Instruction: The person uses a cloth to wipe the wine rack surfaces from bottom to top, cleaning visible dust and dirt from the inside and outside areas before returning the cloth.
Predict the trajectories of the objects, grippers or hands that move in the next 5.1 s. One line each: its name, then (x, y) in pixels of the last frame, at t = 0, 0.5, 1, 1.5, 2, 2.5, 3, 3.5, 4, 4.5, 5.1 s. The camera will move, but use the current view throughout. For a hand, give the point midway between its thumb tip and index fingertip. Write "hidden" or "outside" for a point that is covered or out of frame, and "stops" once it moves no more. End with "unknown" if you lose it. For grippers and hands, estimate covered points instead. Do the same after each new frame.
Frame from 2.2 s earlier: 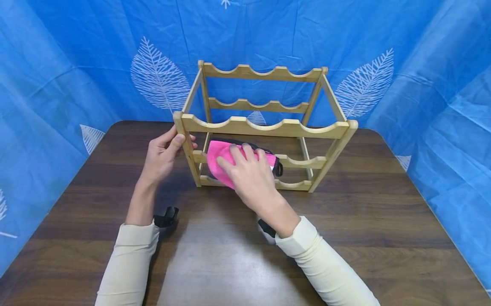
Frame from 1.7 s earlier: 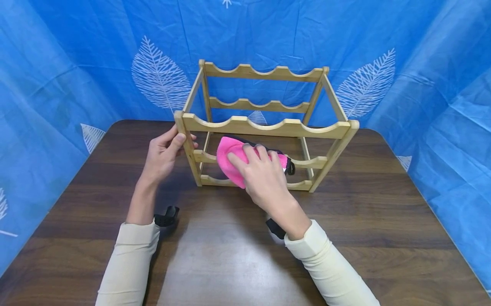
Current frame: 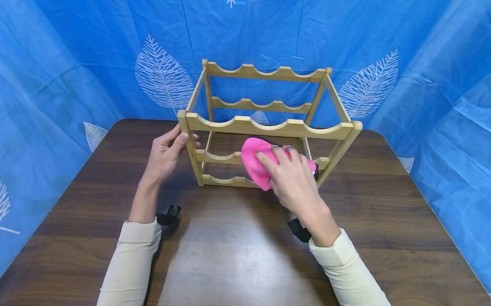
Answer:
pink cleaning cloth: (272, 162) (276, 161) (281, 161) (295, 163) (297, 163) (248, 183) (224, 188) (218, 184) (222, 184) (230, 184) (234, 185)
right hand: (268, 164) (272, 165) (277, 163) (292, 166) (297, 165) (253, 190) (228, 190) (214, 186) (216, 187) (225, 187) (231, 188)

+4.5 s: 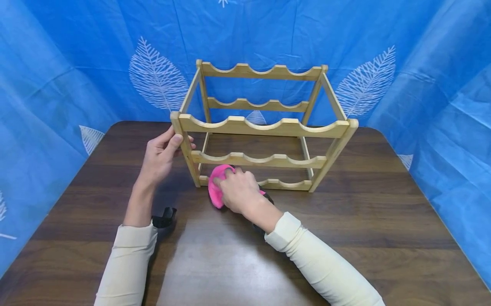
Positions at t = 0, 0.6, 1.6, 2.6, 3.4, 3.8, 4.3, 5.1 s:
pink cleaning cloth: (226, 185) (231, 185) (241, 185) (253, 184) (260, 185) (262, 185) (269, 186) (278, 184)
right hand: (222, 188) (228, 189) (243, 187) (250, 184) (259, 187) (263, 188) (270, 186) (281, 186)

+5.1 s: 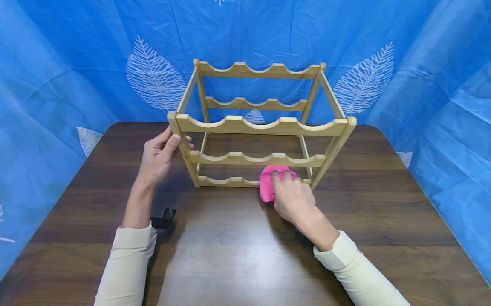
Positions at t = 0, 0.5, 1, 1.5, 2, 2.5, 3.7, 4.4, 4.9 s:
pink cleaning cloth: (277, 183) (284, 184) (291, 184) (279, 186) (232, 186) (241, 175) (278, 175) (307, 172) (295, 179)
right hand: (280, 185) (289, 187) (296, 187) (284, 187) (232, 191) (237, 177) (279, 178) (310, 178) (298, 186)

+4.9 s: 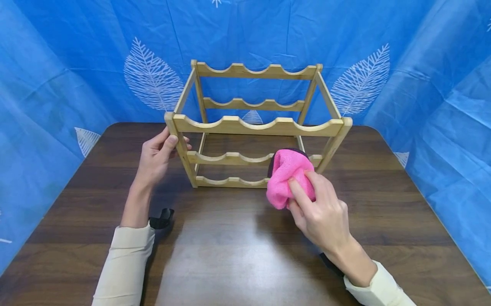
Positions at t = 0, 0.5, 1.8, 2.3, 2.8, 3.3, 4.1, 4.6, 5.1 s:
pink cleaning cloth: (292, 178) (309, 143) (252, 145) (242, 143) (222, 144) (200, 144) (224, 145) (249, 143) (271, 142)
right hand: (294, 186) (309, 154) (251, 151) (240, 151) (220, 150) (198, 152) (225, 150) (249, 149) (270, 151)

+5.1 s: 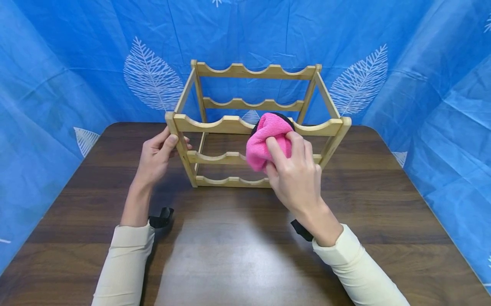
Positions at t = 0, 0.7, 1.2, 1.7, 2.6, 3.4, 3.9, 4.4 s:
pink cleaning cloth: (271, 142) (310, 142) (388, 121) (414, 116) (409, 116) (443, 116) (400, 139) (380, 135)
wooden wine rack: (254, 126) (254, 126) (254, 126) (254, 126) (253, 131) (281, 150) (274, 143) (281, 142)
left hand: (179, 128) (179, 127) (177, 127) (174, 130) (223, 124) (221, 110) (212, 107) (247, 168)
right hand: (270, 150) (310, 150) (393, 133) (420, 121) (414, 120) (454, 120) (415, 140) (388, 139)

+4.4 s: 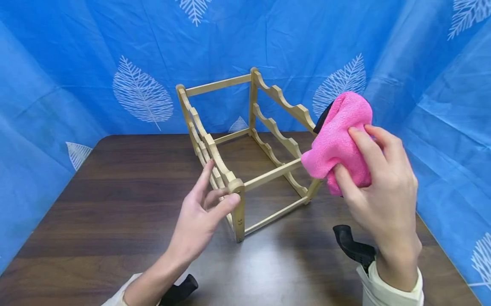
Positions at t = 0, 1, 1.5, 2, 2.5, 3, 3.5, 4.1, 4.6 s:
pink cleaning cloth: (340, 143) (301, 159) (274, 155) (268, 162) (268, 162) (249, 160) (220, 162) (221, 165) (222, 166)
wooden wine rack: (255, 151) (250, 144) (241, 143) stops
left hand: (224, 176) (201, 151) (200, 147) (200, 147) (200, 147) (201, 147) (202, 149) (197, 146) (198, 144)
right hand: (348, 146) (309, 165) (275, 160) (276, 155) (274, 155) (253, 158) (202, 166) (208, 160) (209, 160)

